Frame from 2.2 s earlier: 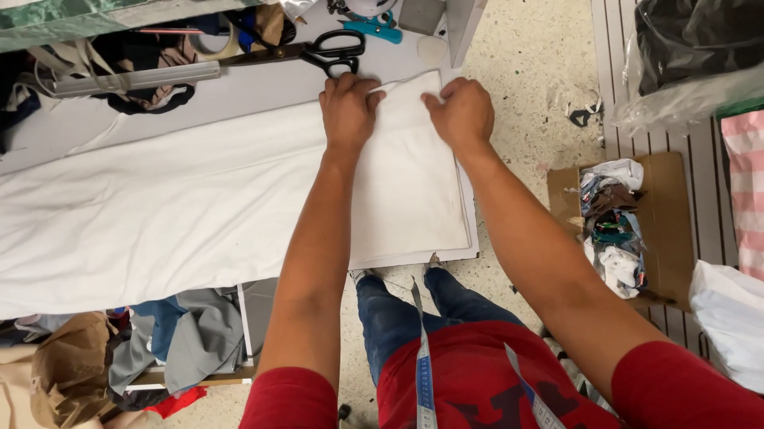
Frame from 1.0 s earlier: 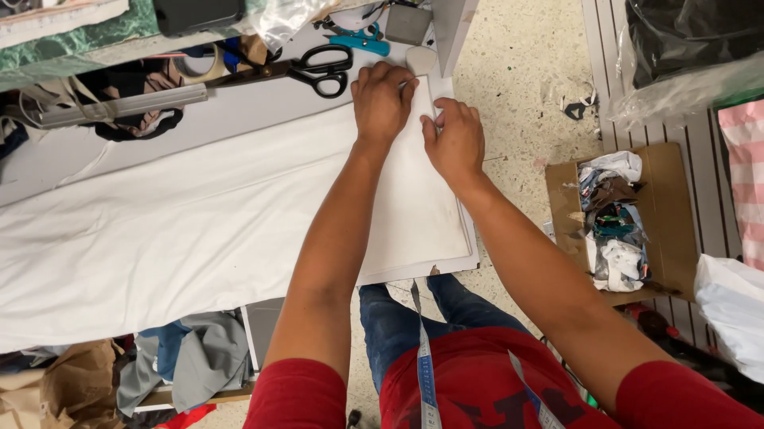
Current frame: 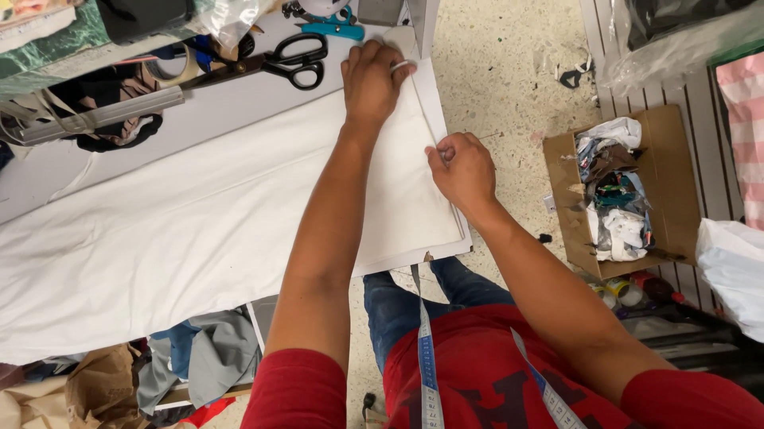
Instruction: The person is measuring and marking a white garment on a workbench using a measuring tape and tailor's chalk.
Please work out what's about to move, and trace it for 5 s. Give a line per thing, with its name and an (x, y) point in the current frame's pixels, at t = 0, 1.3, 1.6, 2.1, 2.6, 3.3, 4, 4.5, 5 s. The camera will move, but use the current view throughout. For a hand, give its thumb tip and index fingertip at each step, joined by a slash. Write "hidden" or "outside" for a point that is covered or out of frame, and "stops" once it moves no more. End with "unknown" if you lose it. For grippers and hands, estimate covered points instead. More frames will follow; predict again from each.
white folded trousers: (227, 220) (223, 211) (221, 207) (226, 204) (229, 202) (214, 223) (197, 263) (197, 258) (193, 258)
left hand: (409, 61)/(398, 64) (389, 57)/(394, 61) (397, 65)/(401, 70) (391, 62)/(391, 60) (402, 83)/(399, 70) (441, 256)/(435, 235) (447, 248)/(446, 241) (450, 258)/(450, 255) (428, 234)/(429, 225)
right hand: (430, 149)/(441, 152) (400, 106)/(415, 88) (401, 80)/(410, 78) (415, 127)/(436, 94) (425, 148)/(443, 111) (435, 172)/(418, 162) (394, 108)/(378, 86) (393, 112)/(377, 82) (450, 213)/(431, 185)

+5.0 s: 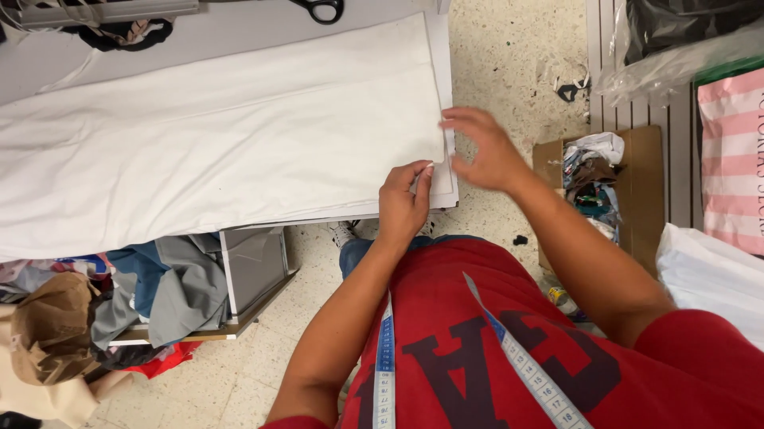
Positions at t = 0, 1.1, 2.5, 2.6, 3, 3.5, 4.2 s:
white folded trousers: (197, 149) (216, 150) (194, 147) (194, 147) (194, 147) (199, 161) (206, 161)
left hand: (431, 170)/(432, 163) (446, 195)/(449, 187) (445, 218)/(456, 186) (444, 220)/(451, 186) (370, 220)/(366, 198) (305, 222)/(305, 213) (320, 220)/(316, 221)
right hand: (453, 155)/(440, 122) (447, 135)/(439, 130) (403, 67)/(406, 20) (403, 70)/(405, 26) (394, 150)/(401, 102) (401, 189)/(401, 141) (405, 190)/(404, 144)

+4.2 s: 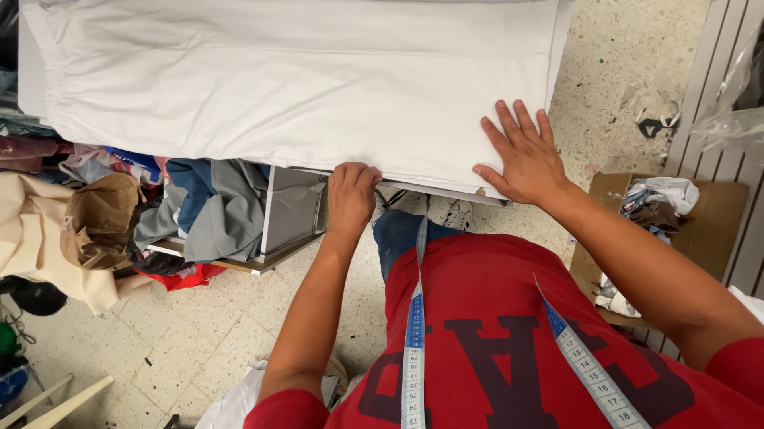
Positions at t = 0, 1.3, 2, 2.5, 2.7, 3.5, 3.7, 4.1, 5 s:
left hand: (379, 177)/(375, 177) (401, 180)/(403, 173) (342, 171)/(345, 165) (342, 169)/(340, 165) (340, 168)/(338, 168) (407, 188)/(390, 152) (458, 167)/(442, 127) (474, 168)/(454, 128) (202, 176)/(179, 179)
right hand: (474, 168)/(485, 123) (472, 181)/(485, 124) (473, 179)/(485, 123) (473, 176)/(486, 123) (472, 176)/(486, 123) (472, 175)/(483, 119) (468, 148)/(479, 107) (503, 52)/(543, 12) (335, 159)/(340, 131)

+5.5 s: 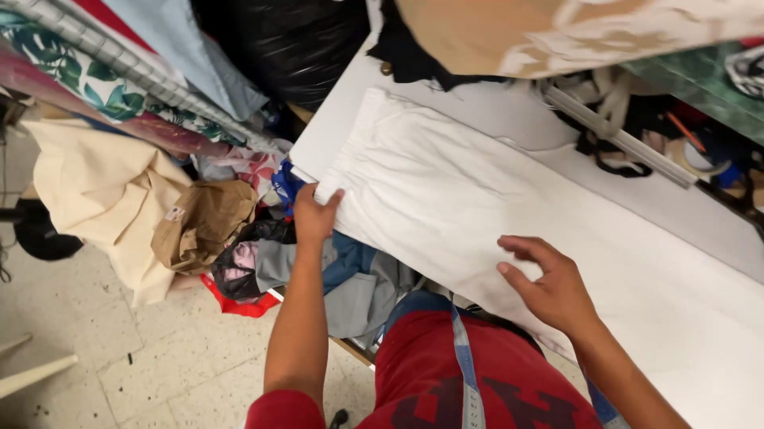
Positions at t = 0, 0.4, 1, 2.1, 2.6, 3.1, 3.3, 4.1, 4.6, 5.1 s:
white folded trousers: (549, 244) (505, 217) (459, 214) (565, 267) (508, 243) (598, 273) (604, 284) (601, 286) (599, 285) (594, 276)
left hand: (340, 192)/(322, 187) (364, 198)/(360, 177) (332, 207)/(342, 194) (391, 92)/(392, 66) (393, 86)/(378, 65) (640, 281)/(669, 263) (690, 290)/(707, 270) (735, 290)/(741, 274) outside outside
right hand: (504, 267)/(502, 242) (380, 134)/(392, 136) (348, 108)/(380, 83) (638, 324)/(643, 313) (735, 344)/outside outside outside outside outside outside

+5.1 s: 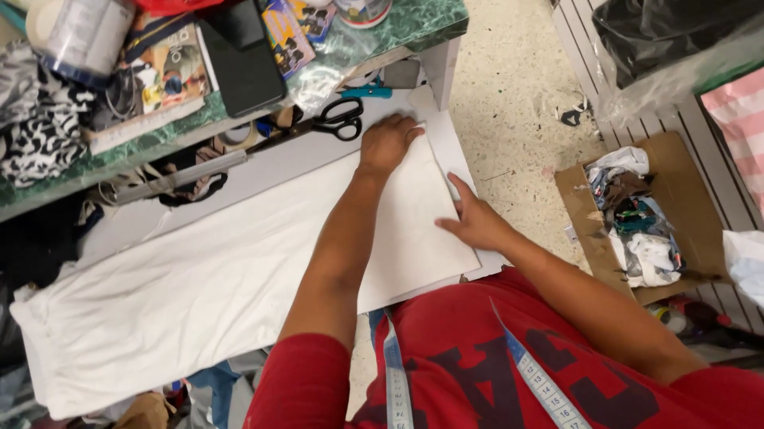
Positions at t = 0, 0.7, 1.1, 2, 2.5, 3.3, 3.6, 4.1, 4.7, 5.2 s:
blue and white measuring tape: (392, 352) (392, 352) (392, 352) (392, 352) (392, 352) outside outside outside (464, 394) (478, 259)
white tailor's chalk: (421, 99) (421, 99) (421, 99) (421, 99) (421, 99) (421, 99) (421, 99) (421, 99) (416, 92) (410, 86)
left hand: (421, 128)/(412, 127) (413, 246)/(401, 228) (363, 291)/(334, 274) (372, 217)/(349, 186) (330, 185)/(301, 164) (460, 354)/(468, 340) (333, 351)/(344, 355) (448, 359)/(453, 345) (440, 258)/(443, 229) (461, 199)/(456, 176)
right hand: (440, 221)/(452, 176) (421, 219)/(407, 195) (412, 243)/(409, 195) (405, 219)/(417, 169) (403, 190)/(412, 141) (404, 312)/(388, 291) outside (431, 388)/(427, 338) (423, 114)/(418, 89) (419, 108)/(410, 99)

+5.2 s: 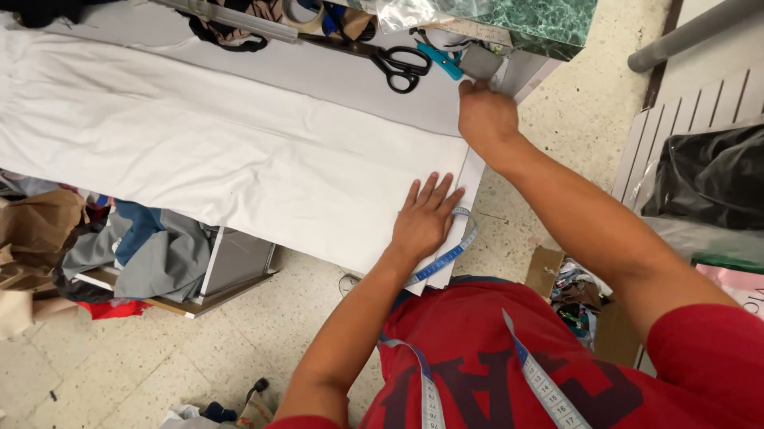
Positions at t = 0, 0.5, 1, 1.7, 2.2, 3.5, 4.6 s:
blue and white measuring tape: (430, 269) (445, 250) (469, 224) (443, 262) (446, 260) (460, 265) (466, 261)
white tailor's chalk: (480, 85) (498, 202) (507, 155) hidden hidden (447, 139) (445, 146)
left hand: (452, 212)/(461, 190) (459, 170)/(474, 141) (471, 185)/(453, 154) (478, 183)/(460, 151) (486, 187)/(460, 153) (489, 202)/(464, 151) (487, 202)/(465, 155)
right hand: (474, 109)/(471, 95) (479, 171)/(477, 181) (496, 164)/(499, 168) (481, 151)/(483, 160) (485, 151)/(487, 161) (452, 137)/(443, 139) (451, 147)/(442, 149)

